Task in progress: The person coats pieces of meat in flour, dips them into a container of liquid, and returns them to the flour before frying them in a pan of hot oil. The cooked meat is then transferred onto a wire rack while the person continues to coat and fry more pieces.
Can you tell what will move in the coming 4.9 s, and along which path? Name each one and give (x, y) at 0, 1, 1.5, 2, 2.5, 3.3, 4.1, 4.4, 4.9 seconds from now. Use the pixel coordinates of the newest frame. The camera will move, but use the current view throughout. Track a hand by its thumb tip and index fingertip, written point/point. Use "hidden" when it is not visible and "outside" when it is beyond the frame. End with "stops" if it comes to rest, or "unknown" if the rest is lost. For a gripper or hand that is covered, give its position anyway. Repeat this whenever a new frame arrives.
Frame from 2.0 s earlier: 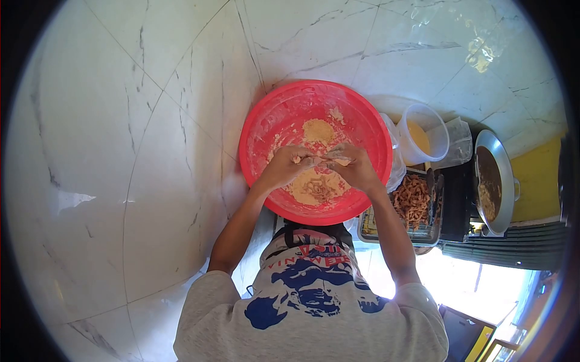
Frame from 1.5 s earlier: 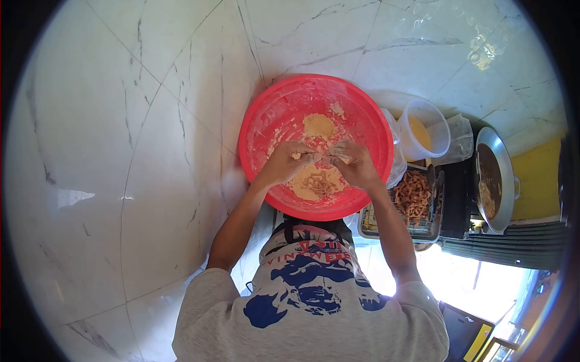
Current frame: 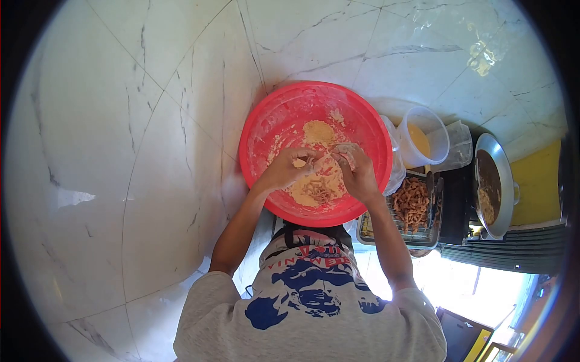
left hand: (317, 167)/(320, 159) (309, 157)/(311, 156) (312, 158)/(315, 153) (309, 158)/(311, 150) (321, 165)/(322, 159) (321, 167)/(322, 165) (316, 167)/(317, 165) (317, 168)/(316, 167) (309, 166)/(313, 163)
right hand: (338, 159)/(335, 150) (320, 165)/(321, 152) (328, 161)/(327, 157) (333, 172)/(328, 163) (331, 165)/(327, 156) (336, 165)/(334, 157) (328, 173)/(327, 163) (329, 172)/(327, 166) (332, 164)/(330, 159)

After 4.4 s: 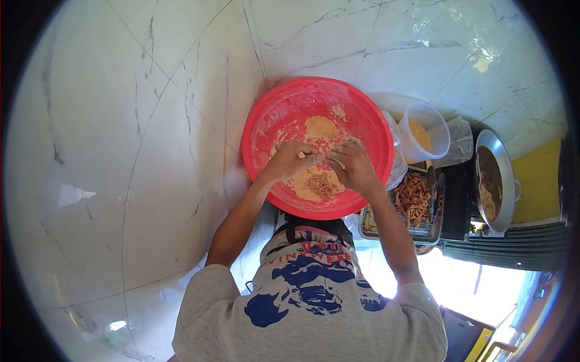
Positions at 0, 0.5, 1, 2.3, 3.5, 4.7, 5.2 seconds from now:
flour-coated meat strip: (322, 158) (322, 155) (323, 154) (322, 151) (325, 148) (326, 138) (319, 141)
left hand: (319, 160)/(319, 159) (311, 159)/(315, 155) (313, 158)/(316, 157) (314, 155)/(316, 152) (315, 151)/(316, 145) (316, 142)/(318, 131) (320, 143)/(322, 141)
right hand: (331, 163)/(329, 157) (334, 156)/(332, 151) (333, 154)/(328, 148) (341, 150)/(339, 140) (334, 154)/(331, 149) (346, 142)/(346, 133) (341, 147)/(341, 133)

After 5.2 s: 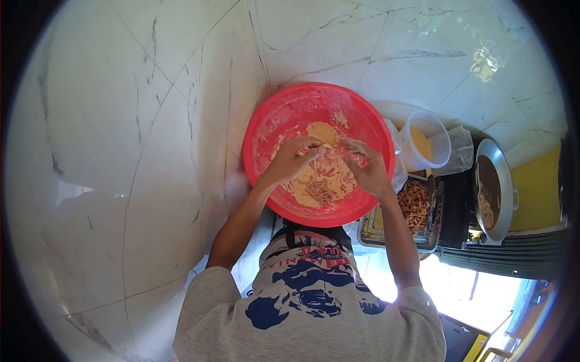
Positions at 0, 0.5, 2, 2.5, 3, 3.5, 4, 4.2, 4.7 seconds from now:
flour-coated meat strip: (322, 149) (326, 156) (322, 161) (325, 159) (328, 162) (327, 159) (327, 163) stops
left hand: (322, 152)/(325, 149) (323, 156)/(325, 154) (320, 163)/(323, 144) (326, 163)/(329, 145) (322, 169)/(325, 157) (326, 162)/(323, 157) (321, 165)/(322, 161) stops
right hand: (344, 156)/(344, 142) (338, 161)/(335, 150) (334, 166)/(330, 155) (336, 162)/(332, 153) (349, 155)/(346, 148) (339, 163)/(337, 152) (337, 166)/(336, 158) (337, 167)/(336, 158) (334, 170)/(330, 165)

